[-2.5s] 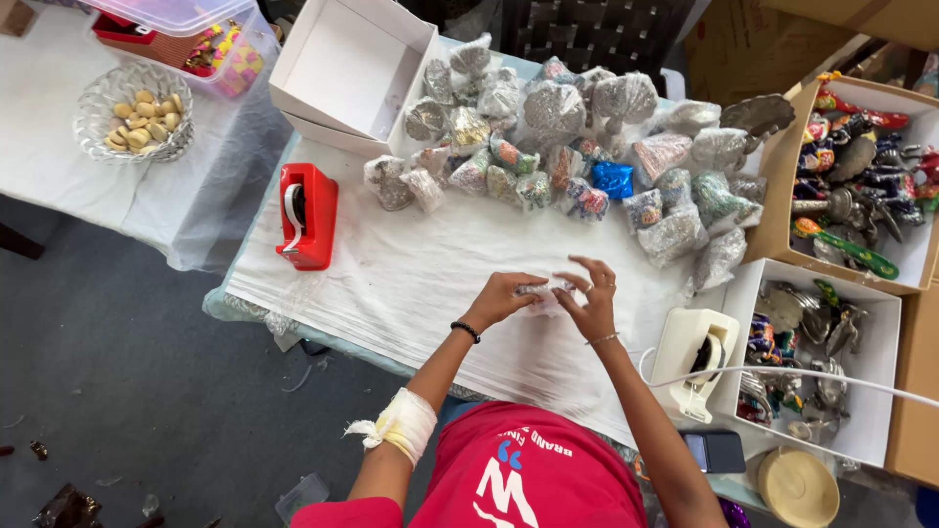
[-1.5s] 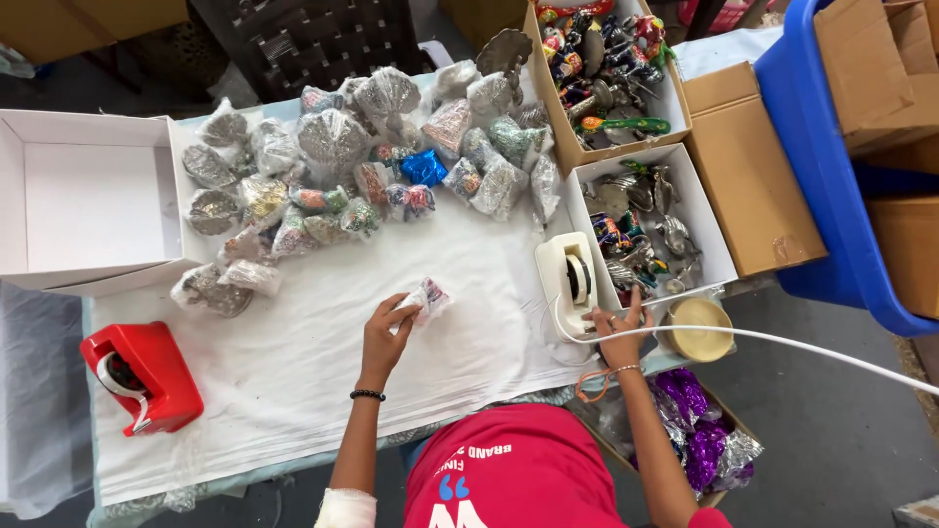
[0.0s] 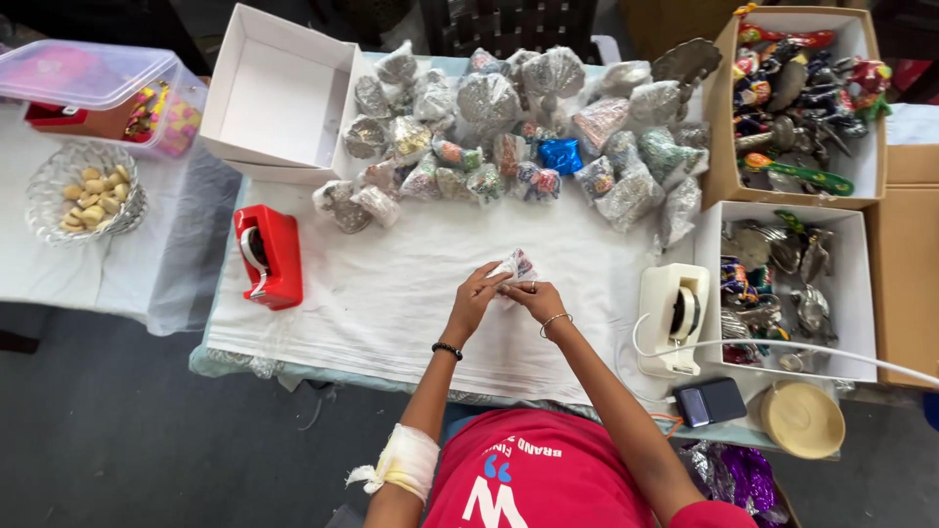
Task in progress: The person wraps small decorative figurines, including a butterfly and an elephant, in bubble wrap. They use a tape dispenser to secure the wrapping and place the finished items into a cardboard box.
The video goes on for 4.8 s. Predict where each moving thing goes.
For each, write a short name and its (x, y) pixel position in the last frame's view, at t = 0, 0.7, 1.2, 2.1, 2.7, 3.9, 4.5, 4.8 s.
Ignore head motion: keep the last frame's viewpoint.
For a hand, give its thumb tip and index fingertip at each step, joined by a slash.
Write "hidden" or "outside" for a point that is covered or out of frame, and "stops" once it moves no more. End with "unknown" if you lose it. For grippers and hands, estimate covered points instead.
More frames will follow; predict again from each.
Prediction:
bubble-wrapped patterned figurine: (515, 270) (516, 276) (491, 318) (483, 324) (486, 299) stops
left hand: (494, 287)/(509, 273) (504, 291)/(510, 276) (444, 338)/(449, 331) (491, 333)/(447, 299) (464, 305)/(477, 306) (488, 321)/(478, 299) (477, 324)/(483, 303) (480, 323)/(469, 291)
right hand: (505, 288)/(503, 290) (509, 324)/(518, 318) (575, 333)/(561, 312) (593, 360)/(587, 349) (669, 361)/(663, 360) (499, 339)/(500, 327) (489, 322)/(507, 292) (515, 299)/(516, 284)

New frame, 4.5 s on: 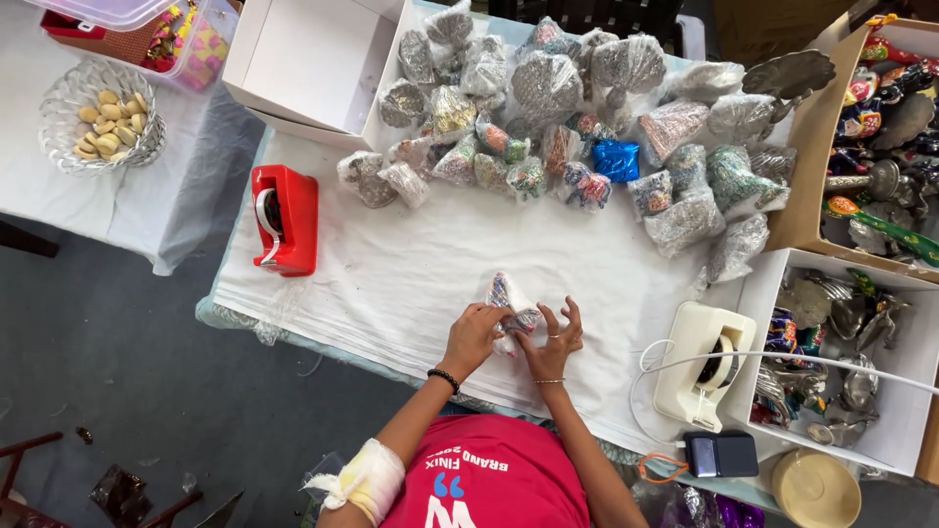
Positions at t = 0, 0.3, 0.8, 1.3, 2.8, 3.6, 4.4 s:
bubble-wrapped patterned figurine: (511, 307) (511, 311) (504, 312) (497, 297) (510, 294) (510, 302) (569, 271)
left hand: (500, 333)/(511, 314) (504, 333)/(498, 298) (480, 328)/(475, 315) (482, 312)/(472, 288) (494, 317)/(494, 304) (495, 332)/(476, 306) (524, 349)/(525, 332)
right hand: (513, 331)/(538, 304) (545, 312)/(548, 294) (532, 323)/(539, 301) (697, 416)/(709, 401) (492, 318)/(498, 304) (545, 261)/(529, 284) (558, 289)/(579, 293)

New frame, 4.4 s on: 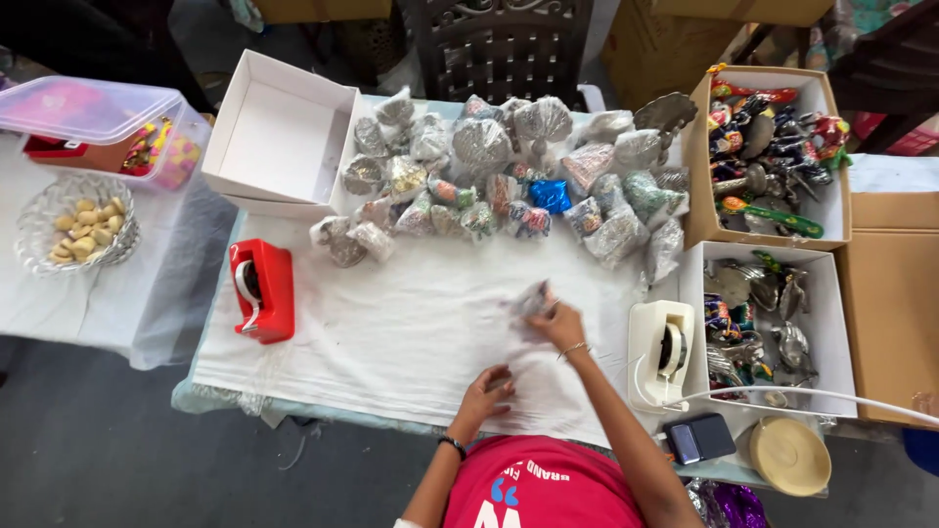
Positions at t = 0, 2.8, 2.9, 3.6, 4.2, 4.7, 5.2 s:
bubble-wrapped patterned figurine: (533, 305) (617, 258) stops
black painted horse figurine: hidden (652, 208) (584, 265) (514, 322) (513, 335) (512, 323) (512, 323)
clear bubble wrap sheet: hidden hidden hidden (659, 523) (659, 523) (641, 518) (600, 412)
left hand: (503, 380)/(502, 365) (498, 322)/(526, 319) (509, 305)/(538, 291) (520, 346)/(502, 321) (515, 355)/(505, 336) (507, 337)/(499, 319) (622, 423)/(621, 409)
right hand: (525, 320)/(545, 322) (689, 211)/(683, 208) (635, 254)/(630, 250) (625, 505)/(652, 512) (663, 516)/(676, 516) (676, 519)/(670, 527) (663, 422)/(671, 398)

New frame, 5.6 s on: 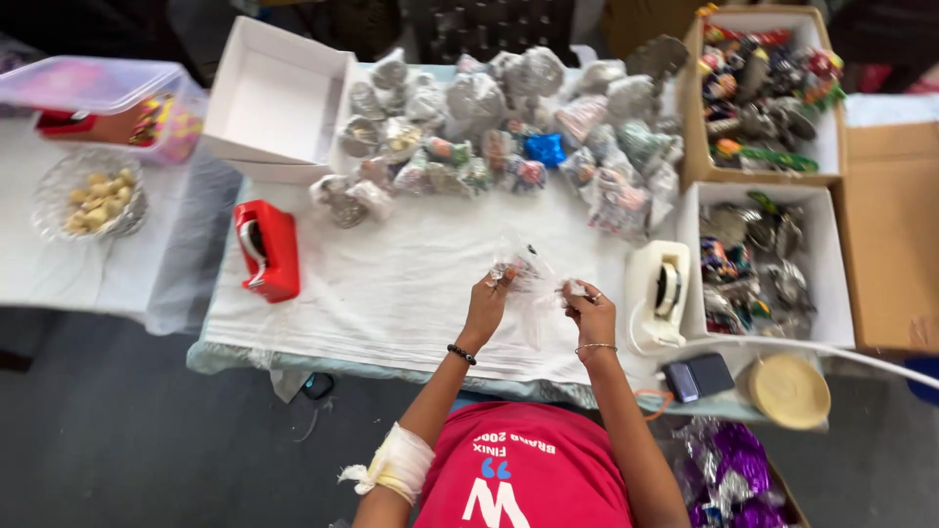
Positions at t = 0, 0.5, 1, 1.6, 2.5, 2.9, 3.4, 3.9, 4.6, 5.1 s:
clear bubble wrap sheet: (534, 301) (481, 279) (462, 311) (490, 275) (510, 260) (497, 258) (491, 233) (489, 239) (547, 227) (538, 229)
left hand: (514, 272)/(515, 274) (428, 263)/(439, 264) (404, 286)/(438, 290) (466, 281)/(442, 251) (493, 255)/(480, 234) (450, 232)/(449, 231) (440, 222)/(438, 203) (436, 214)/(437, 210) (250, 330)/(249, 334) (266, 409)/(241, 405)
right hand: (568, 291)/(573, 280) (516, 271)/(511, 267) (475, 297)/(474, 299) (500, 270)/(499, 268) (525, 248)/(522, 251) (535, 228)/(533, 231) (534, 211)/(531, 214) (526, 220)/(524, 224) (566, 226)/(567, 226) (559, 228)/(560, 227)

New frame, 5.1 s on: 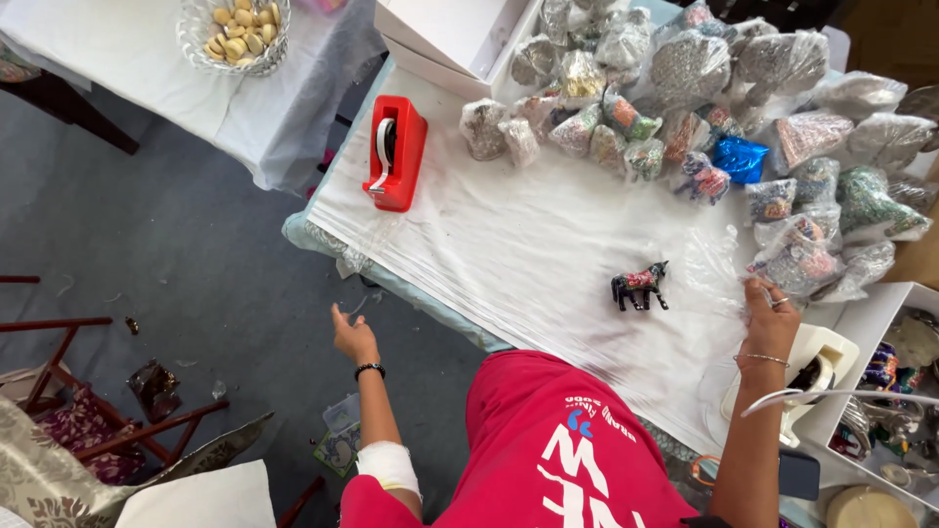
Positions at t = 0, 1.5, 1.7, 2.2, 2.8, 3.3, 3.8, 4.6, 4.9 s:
black painted horse figurine: (640, 286) (640, 286) (640, 286) (640, 286) (640, 286) (640, 286) (653, 279) (744, 317) (733, 325)
clear bubble wrap sheet: (714, 261) (709, 282) (703, 280) (707, 281) (709, 263) (613, 242) (626, 244) (616, 252) (607, 265)
left hand: (361, 316)/(341, 304) (455, 311)/(456, 310) (455, 309)/(473, 308) (462, 313)/(469, 309) (477, 333)/(482, 338) (478, 334)/(478, 329) (476, 334)/(475, 335) (613, 298)/(618, 292) (568, 281)/(560, 254)
right hand: (752, 281)/(752, 278) (743, 296)/(737, 294) (741, 296)/(734, 294) (745, 301)/(738, 300) (727, 276)/(724, 272) (604, 305)/(606, 268) (665, 307)/(673, 292) (709, 306)/(743, 293) (617, 287)/(636, 260)

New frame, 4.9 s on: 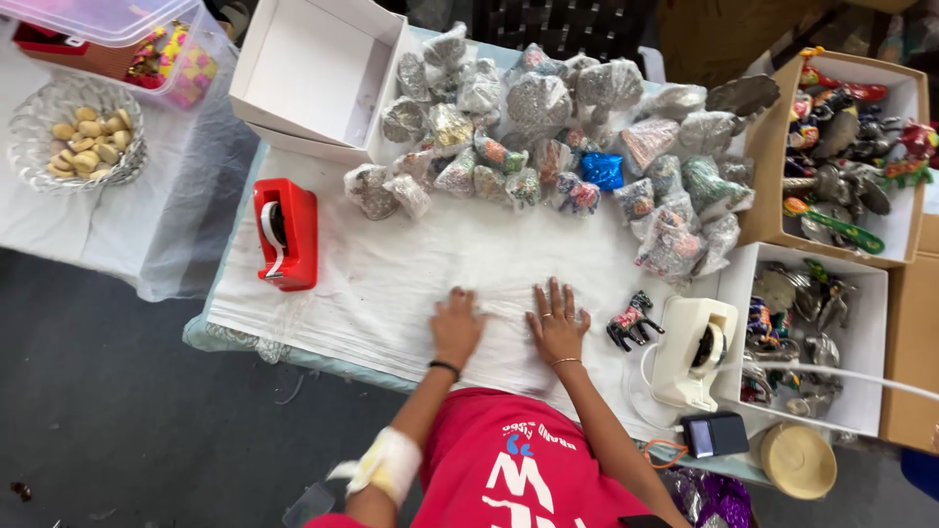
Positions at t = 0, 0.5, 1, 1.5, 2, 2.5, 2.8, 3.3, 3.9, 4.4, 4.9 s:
black painted horse figurine: (634, 321) (634, 321) (634, 321) (634, 321) (634, 321) (634, 321) (637, 308) (536, 287) (526, 292) (531, 291) (522, 291)
clear bubble wrap sheet: (506, 298) (504, 309) (506, 305) (506, 297) (513, 302) (513, 302) (513, 302) (513, 302) (530, 306) (533, 307) (506, 295)
left hand: (485, 315)/(471, 292) (469, 293)/(462, 275) (438, 265)/(430, 268) (457, 288)/(456, 296) (298, 318)/(298, 309) (375, 341)/(368, 329) (538, 332)/(542, 288) (514, 322)/(516, 295) (483, 282)/(456, 265) (513, 294)/(509, 293) (411, 329)/(406, 321)
right hand: (528, 310)/(538, 282) (528, 311)/(537, 282) (534, 317)/(541, 288) (533, 319)/(538, 290) (530, 322)/(536, 292) (554, 314)/(563, 289) (611, 313)/(633, 298) (519, 303)/(530, 278) (574, 307)/(612, 283) (579, 315)/(614, 286) (563, 320)/(529, 295)

